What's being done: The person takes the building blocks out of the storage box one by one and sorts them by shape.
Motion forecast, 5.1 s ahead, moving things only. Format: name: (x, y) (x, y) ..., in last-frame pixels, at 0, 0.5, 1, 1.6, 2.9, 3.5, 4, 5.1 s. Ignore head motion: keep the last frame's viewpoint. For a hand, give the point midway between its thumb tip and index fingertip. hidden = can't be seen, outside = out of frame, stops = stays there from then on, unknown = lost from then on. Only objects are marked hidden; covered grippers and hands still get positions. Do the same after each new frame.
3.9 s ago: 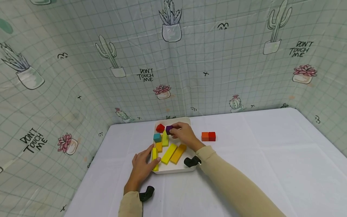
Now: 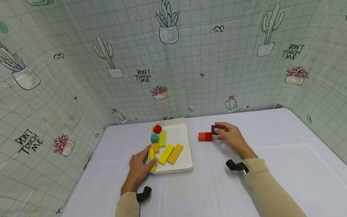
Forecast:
purple cube block: (215, 130) (218, 131) (218, 134) (216, 136) stops
right hand: (215, 126) (218, 127) (218, 130) (217, 132) (216, 133) (219, 125) (204, 121) (175, 125)

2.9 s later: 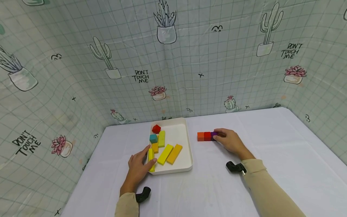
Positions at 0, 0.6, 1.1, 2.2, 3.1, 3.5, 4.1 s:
right hand: (215, 133) (218, 125) (203, 121) (174, 125) (161, 131) (158, 133) (158, 135)

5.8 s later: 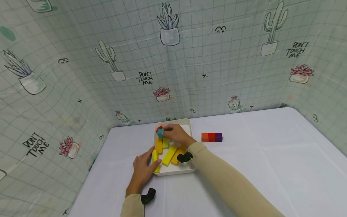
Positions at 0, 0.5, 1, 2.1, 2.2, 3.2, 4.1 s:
teal cube block: (161, 133) (165, 131) (171, 132) (185, 134) (186, 134) (205, 133) (215, 130)
right hand: (164, 131) (167, 129) (172, 130) (188, 130) (189, 130) (207, 131) (217, 127)

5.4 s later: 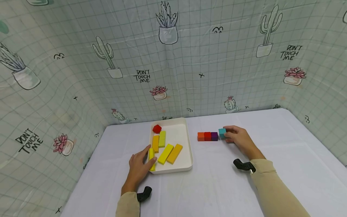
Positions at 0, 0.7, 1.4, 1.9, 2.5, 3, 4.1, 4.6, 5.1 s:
right hand: (225, 130) (223, 132) (223, 132) (223, 132) (223, 133) (225, 127) (187, 122) (176, 123) (170, 122)

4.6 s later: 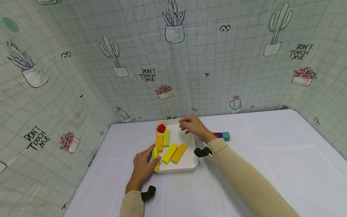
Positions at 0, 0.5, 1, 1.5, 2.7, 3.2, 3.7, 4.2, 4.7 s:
red cube block: (161, 128) (161, 128) (161, 128) (161, 128) (162, 128) (161, 128) (165, 124) (167, 123) (174, 123)
right hand: (181, 122) (174, 122) (171, 124) (168, 126) (164, 127) (164, 127) (168, 123) (170, 120) (177, 120)

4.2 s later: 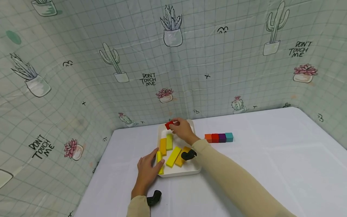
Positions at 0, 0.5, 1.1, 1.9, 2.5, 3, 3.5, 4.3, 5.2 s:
red cube block: (169, 125) (175, 125) (183, 131) (194, 130) (209, 128) (216, 129) (224, 130) (235, 132) (237, 134)
right hand: (172, 122) (179, 123) (185, 127) (196, 127) (211, 124) (218, 125) (226, 125) (236, 127) (237, 131)

